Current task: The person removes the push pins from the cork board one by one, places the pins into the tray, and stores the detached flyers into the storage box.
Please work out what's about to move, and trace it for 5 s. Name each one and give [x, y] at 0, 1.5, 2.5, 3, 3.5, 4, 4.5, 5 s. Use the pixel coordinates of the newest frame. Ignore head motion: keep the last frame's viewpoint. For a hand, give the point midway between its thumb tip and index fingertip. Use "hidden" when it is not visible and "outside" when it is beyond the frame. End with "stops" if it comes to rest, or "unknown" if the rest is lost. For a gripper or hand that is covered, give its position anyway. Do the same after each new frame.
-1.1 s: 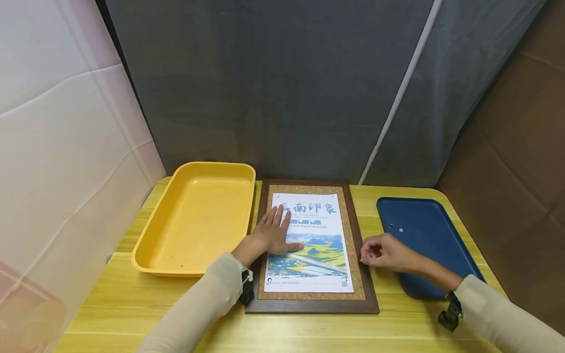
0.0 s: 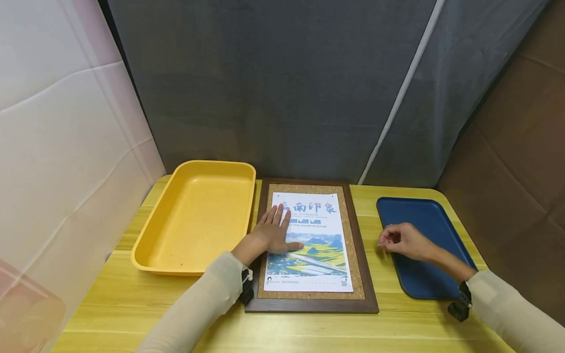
pale green push pin: [380, 245] [404, 238] stops
right hand: [367, 245] [392, 238] [389, 233] [374, 234] [356, 240] [336, 248] [316, 260] [292, 269]

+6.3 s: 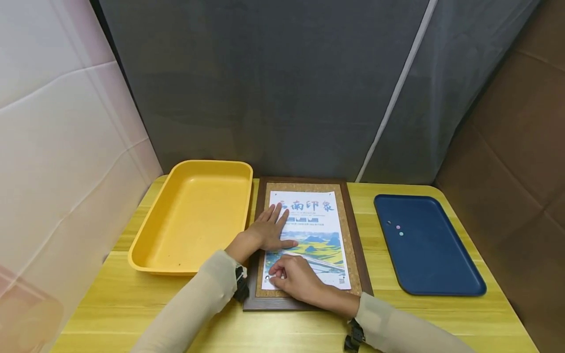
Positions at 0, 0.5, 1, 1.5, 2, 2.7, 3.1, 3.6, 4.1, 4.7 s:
black push pin: [267, 277] [267, 277] [267, 278] [267, 277] [267, 279] [267, 282] [272, 282] [279, 279] [291, 275] [305, 269]
right hand: [260, 276] [258, 276] [258, 275] [259, 275] [260, 276] [260, 281] [263, 280] [271, 278] [280, 275] [294, 268]

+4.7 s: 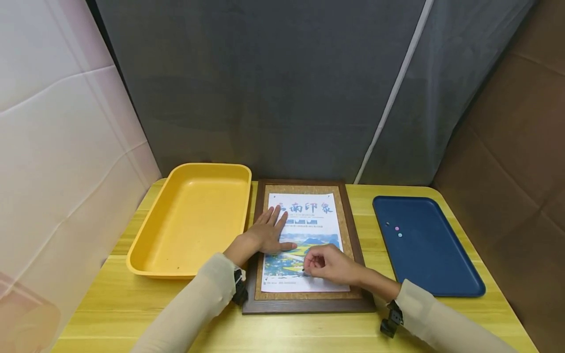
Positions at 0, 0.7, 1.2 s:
black push pin: [305, 271] [322, 256] [334, 246]
right hand: [293, 270] [311, 254] [321, 247]

